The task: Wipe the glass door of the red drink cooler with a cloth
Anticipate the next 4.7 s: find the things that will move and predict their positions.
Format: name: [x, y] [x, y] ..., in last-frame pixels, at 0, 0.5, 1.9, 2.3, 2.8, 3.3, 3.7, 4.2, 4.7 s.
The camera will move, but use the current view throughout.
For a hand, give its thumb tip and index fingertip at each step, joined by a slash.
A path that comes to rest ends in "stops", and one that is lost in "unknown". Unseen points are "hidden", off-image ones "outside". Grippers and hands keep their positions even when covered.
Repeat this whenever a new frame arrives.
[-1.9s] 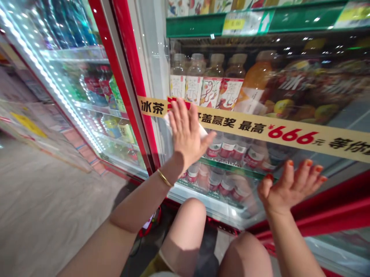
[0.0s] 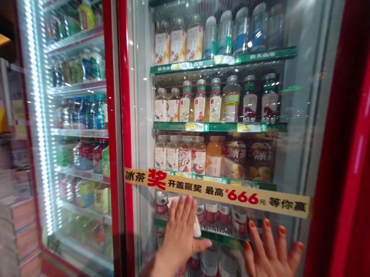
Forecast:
small white cloth: [187, 215] [189, 210] [213, 197] [207, 172] [209, 159] [193, 144] [237, 174] [191, 177] [144, 198]
left hand: [203, 236]/[184, 196] [204, 228]/[189, 190] [230, 213]/[217, 177] [222, 184]/[205, 153] [226, 168]/[204, 137] [211, 150]/[190, 121] [250, 201]/[265, 180] [203, 181]/[187, 155] [162, 199]/[142, 186]
right hand: [243, 241]/[252, 225] [247, 241]/[253, 226] [243, 241]/[254, 225] [242, 239]/[254, 224] [240, 238]/[252, 224] [239, 237]/[253, 225] [252, 257]/[257, 240] [247, 217]/[262, 202] [251, 221]/[264, 206]

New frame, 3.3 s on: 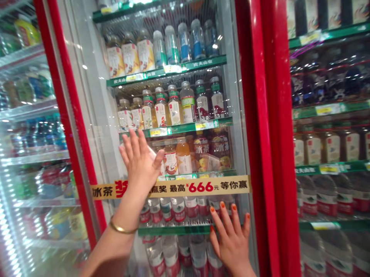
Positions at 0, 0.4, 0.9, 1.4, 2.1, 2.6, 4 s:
small white cloth: [148, 152] [195, 170] [153, 182] [114, 214] [123, 235] [135, 250] outside
left hand: [166, 154]/[142, 132] [207, 191]/[213, 171] [166, 183]/[147, 162] [135, 210]/[110, 202] [139, 236]/[113, 235] [149, 250]/[126, 245] outside/[187, 270]
right hand: [207, 226]/[212, 212] [218, 240]/[215, 223] [209, 206]/[214, 190] [212, 208]/[216, 192] unknown

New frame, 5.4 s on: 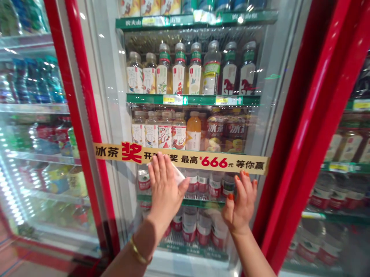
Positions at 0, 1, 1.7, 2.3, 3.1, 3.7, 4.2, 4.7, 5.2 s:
small white cloth: [175, 173] [196, 189] [249, 157] [240, 170] [234, 218] [246, 187] [249, 159] [238, 141] [197, 158]
left hand: [189, 182]/[167, 161] [159, 176]/[152, 159] stops
right hand: [230, 195]/[236, 180] [173, 213]/[176, 185] [217, 174]/[235, 151] [210, 188]/[230, 170] [214, 226]/[221, 211] [219, 198]/[241, 185] [216, 175]/[240, 159] [208, 163]/[223, 139] [176, 180]/[178, 153]

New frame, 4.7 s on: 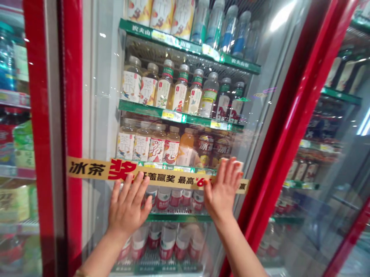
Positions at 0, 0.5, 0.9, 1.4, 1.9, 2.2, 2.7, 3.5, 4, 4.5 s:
small white cloth: [234, 167] [196, 179] [227, 149] [197, 131] [148, 126] [133, 103] [175, 76] [233, 145] [243, 158] [227, 199]
left hand: [152, 195]/[149, 180] [152, 196]/[148, 179] [152, 196]/[148, 179] [122, 206]/[111, 192] [123, 206]/[113, 193] [124, 205]/[113, 191] [124, 205]/[114, 192] [148, 184]/[142, 166] [146, 183]/[143, 167] unknown
right hand: [204, 183]/[221, 164] [171, 200]/[179, 174] [199, 166]/[215, 145] [164, 154]/[174, 122] [117, 165]/[114, 126] [91, 132]/[90, 97] [134, 109]/[148, 73] [211, 162]/[227, 139] [218, 170]/[241, 154] [207, 207]/[228, 198]

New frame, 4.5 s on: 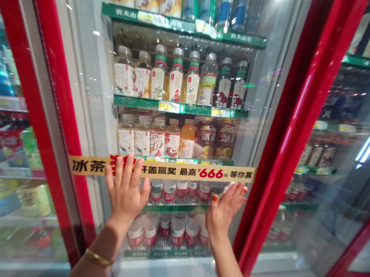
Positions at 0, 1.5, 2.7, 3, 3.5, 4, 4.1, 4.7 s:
small white cloth: [231, 189] [213, 219] [173, 220] [216, 182] [205, 184] [187, 179] [153, 188] [108, 211]
right hand: [211, 198]/[232, 188] [191, 228]/[215, 218] [152, 242]/[153, 218] [196, 192]/[220, 181] [188, 194]/[211, 181] [170, 195]/[191, 176] [135, 208]/[145, 183] [84, 243]/[89, 210]

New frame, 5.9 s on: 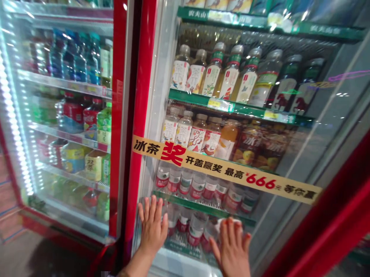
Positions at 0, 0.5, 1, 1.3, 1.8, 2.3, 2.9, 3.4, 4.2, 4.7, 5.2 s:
small white cloth: [228, 227] [215, 224] [227, 218] [253, 204] [230, 205] [221, 226] [211, 222] [208, 189] [313, 180] [302, 173] [309, 176]
right hand: [213, 232]/[225, 217] [198, 231]/[208, 212] [208, 224]/[227, 208] [233, 212]/[260, 203] [211, 216]/[237, 206] [202, 233]/[225, 227] [195, 229]/[214, 217] [190, 200]/[213, 179] [263, 180]/[309, 175] [257, 177]/[299, 169] [263, 176]/[308, 171]

